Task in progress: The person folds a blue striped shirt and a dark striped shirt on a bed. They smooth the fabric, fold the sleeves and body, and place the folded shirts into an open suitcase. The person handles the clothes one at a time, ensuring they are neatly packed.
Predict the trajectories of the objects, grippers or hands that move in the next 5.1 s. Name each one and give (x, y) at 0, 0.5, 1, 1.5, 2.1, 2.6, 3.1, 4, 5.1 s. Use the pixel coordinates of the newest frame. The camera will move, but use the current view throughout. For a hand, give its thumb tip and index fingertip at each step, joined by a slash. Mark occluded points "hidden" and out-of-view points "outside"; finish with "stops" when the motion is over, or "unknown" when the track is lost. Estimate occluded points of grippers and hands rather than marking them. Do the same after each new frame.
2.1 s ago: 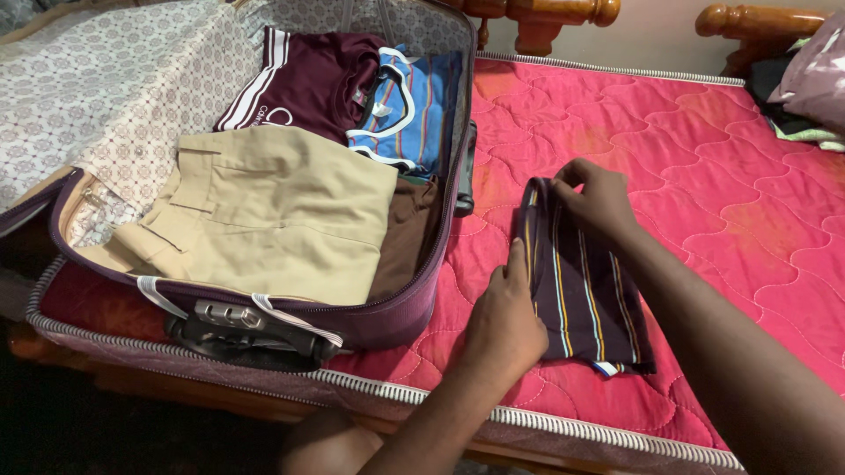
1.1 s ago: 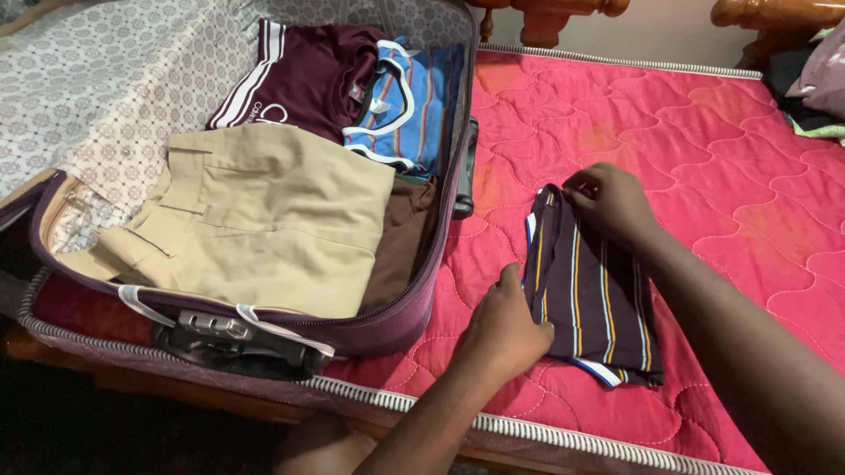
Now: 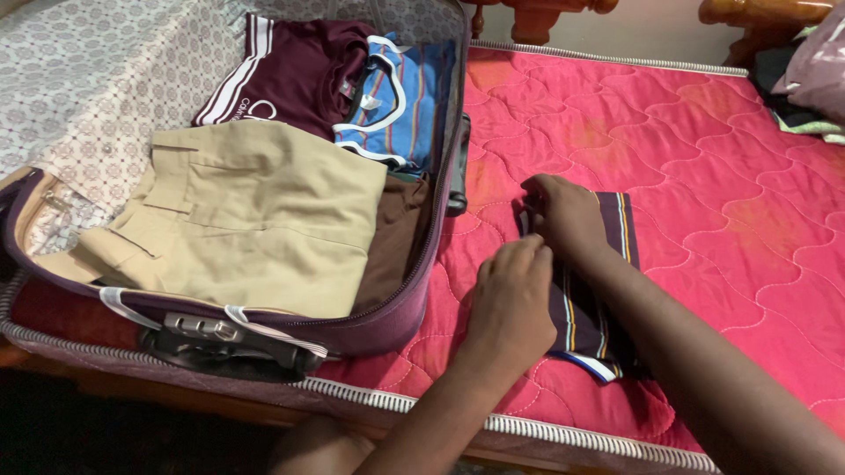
left hand: (550, 296)/(545, 248) (567, 333)/(545, 265) (572, 282)/(559, 244) (570, 292)/(536, 236) (576, 232)/(548, 190) (565, 227)/(550, 189) (563, 228)/(547, 189) (504, 204)/(503, 198) (478, 220)/(504, 244)
right hand: (536, 209)/(528, 184) (581, 246)/(571, 222) (558, 300)/(578, 264) (564, 317)/(631, 274) (561, 316)/(627, 278) (576, 231)/(580, 198) (587, 234)/(624, 205) (609, 321)/(645, 282) (523, 252)/(539, 199)

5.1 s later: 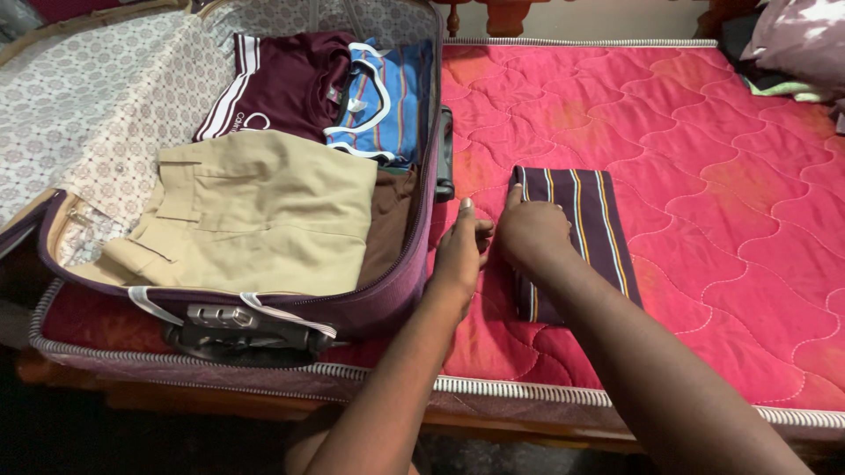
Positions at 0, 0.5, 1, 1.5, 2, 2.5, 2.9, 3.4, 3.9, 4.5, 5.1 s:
dark purple striped shirt: (572, 241) (572, 241) (576, 248) (590, 253) (597, 261) (593, 261) stops
left hand: (465, 205)/(493, 226) (464, 204)/(491, 225) (466, 200)/(491, 225) (488, 210)/(488, 227) (565, 283)/(532, 233) (567, 319)/(529, 242) (597, 302)/(560, 227) (602, 322)/(549, 241) (604, 324)/(544, 241) stops
right hand: (513, 232)/(523, 182) (523, 216)/(523, 199) (551, 216)/(541, 207) (632, 225)/(618, 194) (640, 280)/(656, 243) (640, 296)/(670, 252) (622, 269)/(643, 223) (565, 228)/(574, 187) (546, 212)/(552, 172) (551, 224)/(575, 180) (574, 241)/(596, 202)

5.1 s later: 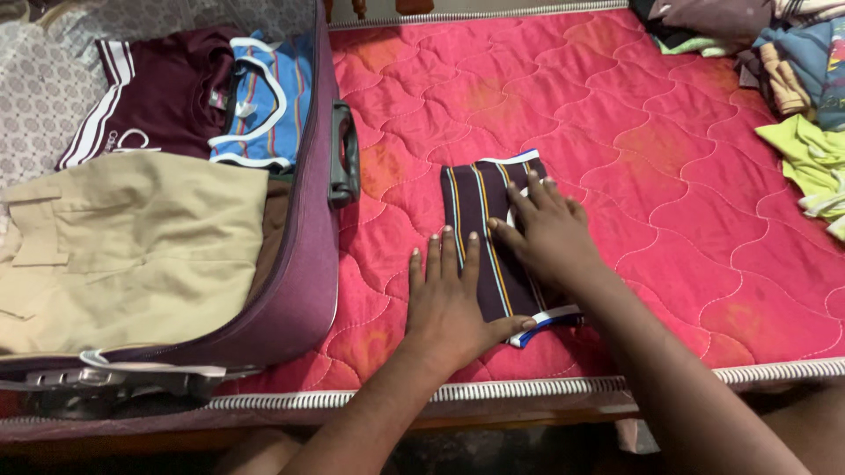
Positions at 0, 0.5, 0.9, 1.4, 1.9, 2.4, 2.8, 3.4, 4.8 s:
dark purple striped shirt: (506, 245) (506, 245) (506, 245) (515, 249) (511, 234) (367, 84) (383, 176) (586, 299) (268, 16)
left hand: (524, 316)/(464, 233) (472, 263)/(447, 230) (475, 261)/(448, 228) (475, 262)/(447, 228) (463, 251)/(447, 235) (261, 235)/(245, 197) (268, 246)/(77, 115) (523, 298)/(536, 236) (239, 39)/outside
right hand: (491, 228)/(512, 183) (476, 274)/(508, 222) (537, 241)/(572, 213) (539, 253)/(559, 189) (539, 227)/(522, 171) (385, 88)/outside (428, 166)/(313, 91) (561, 244)/(483, 246) (345, 87)/outside

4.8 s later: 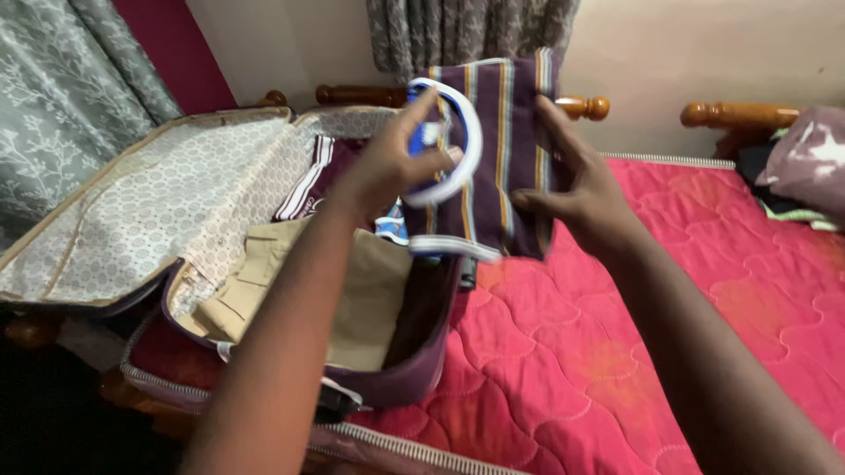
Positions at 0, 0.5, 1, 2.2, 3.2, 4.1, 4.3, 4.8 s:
dark purple striped shirt: (482, 156) (420, 169) (427, 200) (440, 198) (442, 199) (433, 194) (430, 195) (433, 201)
left hand: (460, 166)/(436, 89) (409, 183)/(398, 129) (414, 206)/(414, 159) (432, 203)/(425, 160) (436, 255)/(427, 188) (452, 241)/(454, 220) (454, 238)/(453, 214) (449, 252)/(427, 191)
right hand: (518, 207)/(544, 107) (443, 186)/(443, 117) (456, 202)/(459, 175) (450, 173)/(450, 163) (461, 141)/(466, 143) (453, 163)/(456, 159) (425, 158)/(410, 131) (439, 175)/(417, 151)

